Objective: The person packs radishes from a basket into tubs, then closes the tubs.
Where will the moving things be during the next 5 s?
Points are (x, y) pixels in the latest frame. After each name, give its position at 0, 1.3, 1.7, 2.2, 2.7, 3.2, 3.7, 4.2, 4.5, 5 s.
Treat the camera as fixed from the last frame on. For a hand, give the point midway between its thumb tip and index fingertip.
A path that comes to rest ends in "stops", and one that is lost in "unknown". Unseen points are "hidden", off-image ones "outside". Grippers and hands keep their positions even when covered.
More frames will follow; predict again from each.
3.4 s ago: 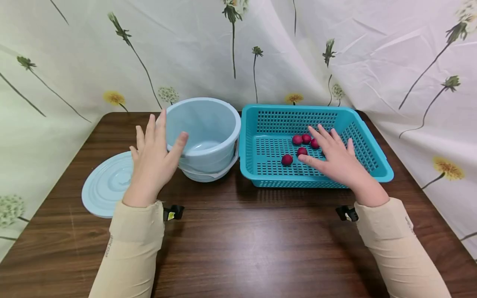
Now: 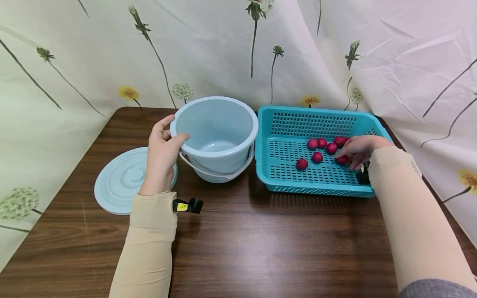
red radish: (343, 159) (328, 124) (312, 119) (291, 115) (270, 113) (245, 109) (231, 111) (228, 120) (229, 120) hidden
right hand: (327, 155) (314, 120) (297, 114) (274, 109) (254, 107) (230, 103) (216, 106) (213, 116) (214, 115) (216, 113)

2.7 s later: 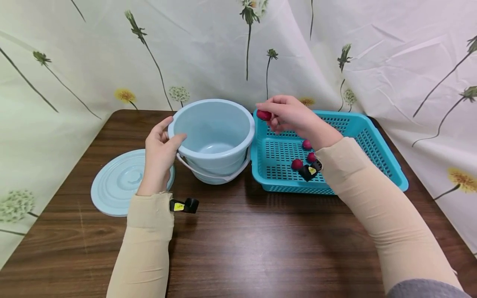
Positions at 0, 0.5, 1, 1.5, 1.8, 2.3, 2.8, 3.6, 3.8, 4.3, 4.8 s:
red radish: (264, 114) (240, 110) (226, 113) (223, 122) (224, 121) hidden hidden hidden hidden hidden hidden
right hand: (249, 109) (226, 105) (212, 107) (209, 118) (210, 117) (212, 115) (238, 112) (286, 142) (288, 147) (283, 159) (282, 161)

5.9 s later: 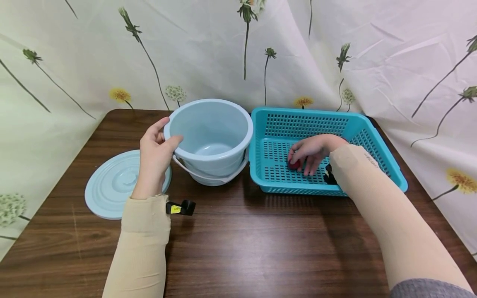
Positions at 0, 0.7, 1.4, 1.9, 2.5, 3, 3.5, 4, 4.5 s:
red radish: (295, 164) (289, 152) (275, 125) (250, 117) (220, 110) (218, 114) (218, 116) hidden hidden
right hand: (280, 162) (276, 150) (265, 124) (239, 116) (208, 107) (206, 111) stops

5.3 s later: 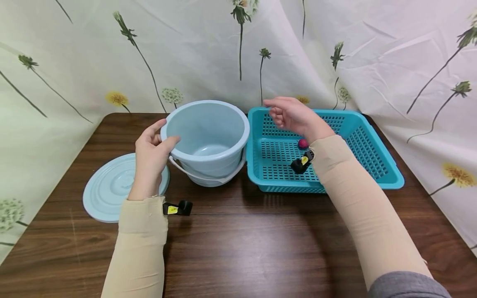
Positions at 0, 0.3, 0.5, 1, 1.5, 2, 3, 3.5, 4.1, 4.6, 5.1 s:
red radish: (308, 156) (308, 156) (308, 156) (308, 156) (308, 156) (308, 156) (308, 157) (308, 158) (305, 153) (301, 147) (295, 146)
right hand: (257, 105) (271, 109) (277, 115) (289, 128) (295, 135) (296, 144) (296, 153) (298, 155) (294, 151) (290, 146) (283, 145)

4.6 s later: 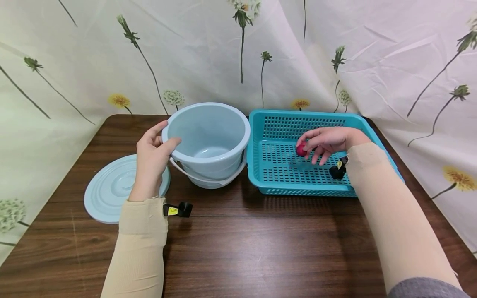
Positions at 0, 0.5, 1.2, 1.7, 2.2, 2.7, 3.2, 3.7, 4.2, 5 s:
red radish: (302, 150) (296, 149) (282, 136) (266, 127) (246, 124) (231, 127) (225, 128) (226, 129) (208, 156) hidden
right hand: (291, 148) (284, 147) (274, 135) (259, 124) (238, 121) (223, 124) (217, 125) (217, 126) (217, 126) (230, 120)

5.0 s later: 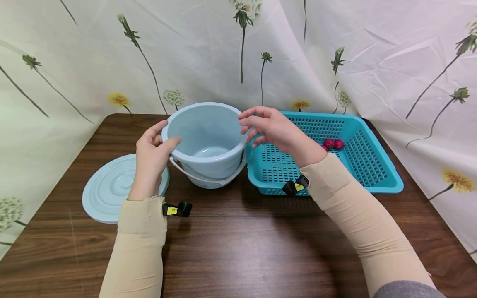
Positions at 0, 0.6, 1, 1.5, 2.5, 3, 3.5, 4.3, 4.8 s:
right hand: (231, 120) (249, 115) (264, 110) (277, 112) (291, 127) (295, 134) (294, 139) (291, 144) (289, 145)

